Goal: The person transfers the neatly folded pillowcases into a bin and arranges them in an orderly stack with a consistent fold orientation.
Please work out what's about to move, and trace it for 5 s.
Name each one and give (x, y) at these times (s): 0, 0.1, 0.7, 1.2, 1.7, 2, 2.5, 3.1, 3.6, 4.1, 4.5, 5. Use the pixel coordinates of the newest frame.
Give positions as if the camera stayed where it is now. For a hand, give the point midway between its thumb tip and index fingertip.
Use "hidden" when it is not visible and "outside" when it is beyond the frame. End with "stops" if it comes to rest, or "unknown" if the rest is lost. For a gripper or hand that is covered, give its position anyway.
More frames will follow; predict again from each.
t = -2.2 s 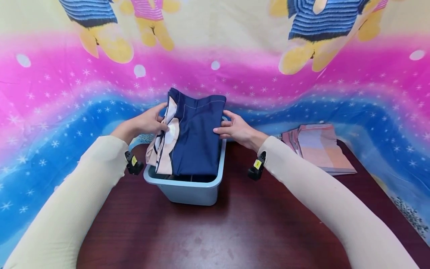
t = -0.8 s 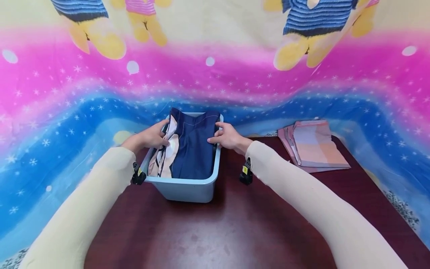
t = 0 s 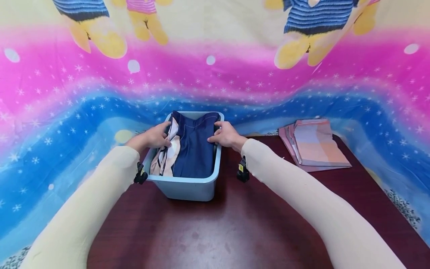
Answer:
left hand: (173, 132) (173, 132) (174, 134) (175, 135) (175, 136) (177, 137) (178, 138) (177, 138) (181, 141) (186, 143) (191, 148) (198, 150)
right hand: (213, 131) (213, 131) (213, 132) (213, 132) (212, 133) (210, 133) (210, 133) (212, 134) (214, 136) (217, 138) (222, 141) (233, 146)

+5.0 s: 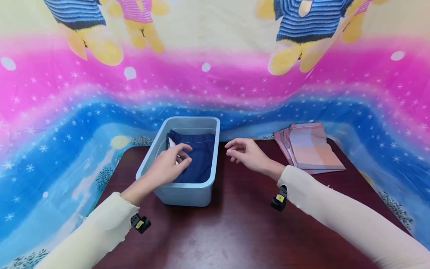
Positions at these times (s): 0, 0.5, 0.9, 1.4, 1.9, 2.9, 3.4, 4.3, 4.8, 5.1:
pink plaid folded pillowcase: (309, 148) (309, 148) (309, 148) (309, 148) (309, 148) (309, 148) (307, 147) (305, 149) (303, 152) (302, 154)
left hand: (194, 155) (211, 158) (227, 159) (245, 166) (256, 173) (265, 182) (263, 185) (258, 186) (258, 190) (256, 190)
right hand: (228, 150) (238, 153) (248, 152) (263, 150) (272, 150) (303, 154) (310, 159) (306, 167) (304, 171) (302, 173)

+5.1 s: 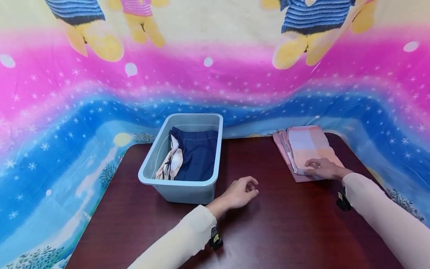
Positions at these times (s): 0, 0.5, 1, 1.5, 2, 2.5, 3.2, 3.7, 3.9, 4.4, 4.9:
pink plaid folded pillowcase: (308, 152) (302, 156) (297, 160) (293, 163) (291, 165) (284, 170) stops
right hand: (308, 171) (303, 176) (299, 180) (295, 185) (292, 190) (283, 196) (294, 175) (314, 164) (315, 164) (309, 165) (300, 169)

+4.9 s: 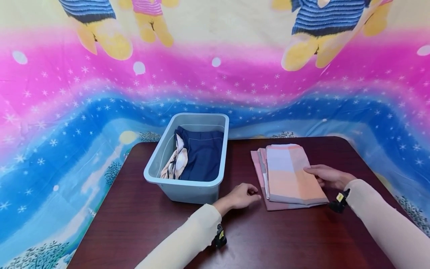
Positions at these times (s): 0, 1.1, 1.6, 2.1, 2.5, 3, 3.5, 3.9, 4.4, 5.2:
left hand: (262, 195) (260, 194) (259, 187) (263, 179) (268, 176) (268, 172) (265, 171) (270, 178) (272, 183) (269, 179)

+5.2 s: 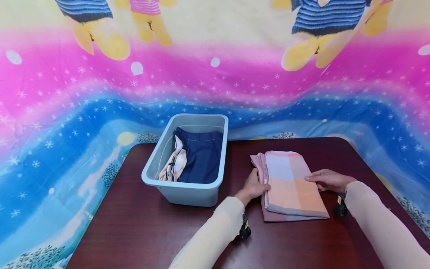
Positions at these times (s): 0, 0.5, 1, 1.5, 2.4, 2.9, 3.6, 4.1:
right hand: (309, 181) (309, 181) (308, 182) (307, 179) (308, 175) (308, 175) (305, 173) (304, 172)

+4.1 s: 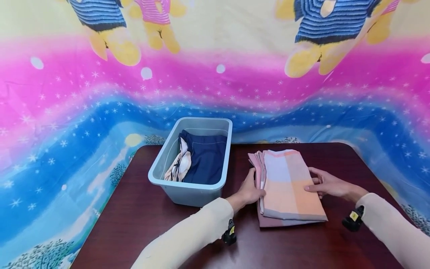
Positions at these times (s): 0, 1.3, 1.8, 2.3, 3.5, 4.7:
pink plaid folded pillowcase: (286, 187) (288, 185) (289, 181) (288, 175) (281, 164) (260, 155)
left hand: (264, 180) (263, 178) (264, 173) (264, 165) (256, 152) (236, 142)
right hand: (307, 176) (307, 172) (308, 168) (307, 163) (302, 154) (287, 145)

